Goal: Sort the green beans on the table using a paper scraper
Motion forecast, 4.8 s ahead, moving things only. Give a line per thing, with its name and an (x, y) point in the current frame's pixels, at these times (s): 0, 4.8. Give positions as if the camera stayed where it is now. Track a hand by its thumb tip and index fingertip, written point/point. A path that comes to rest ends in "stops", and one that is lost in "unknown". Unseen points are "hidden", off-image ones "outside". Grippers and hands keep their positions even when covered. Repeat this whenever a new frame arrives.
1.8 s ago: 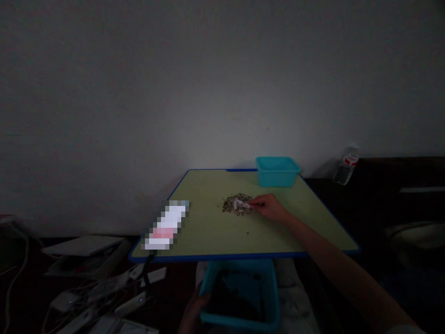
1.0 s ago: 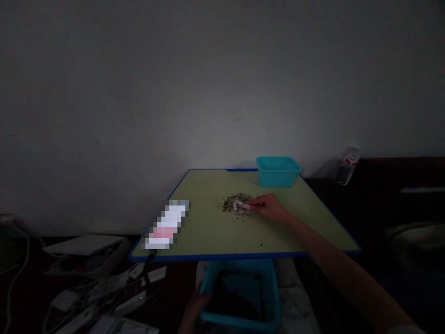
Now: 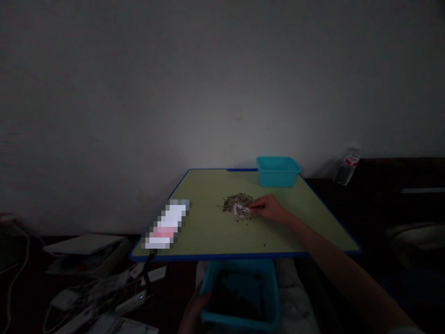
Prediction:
left hand: (214, 289)/(210, 287) (210, 282)/(213, 273)

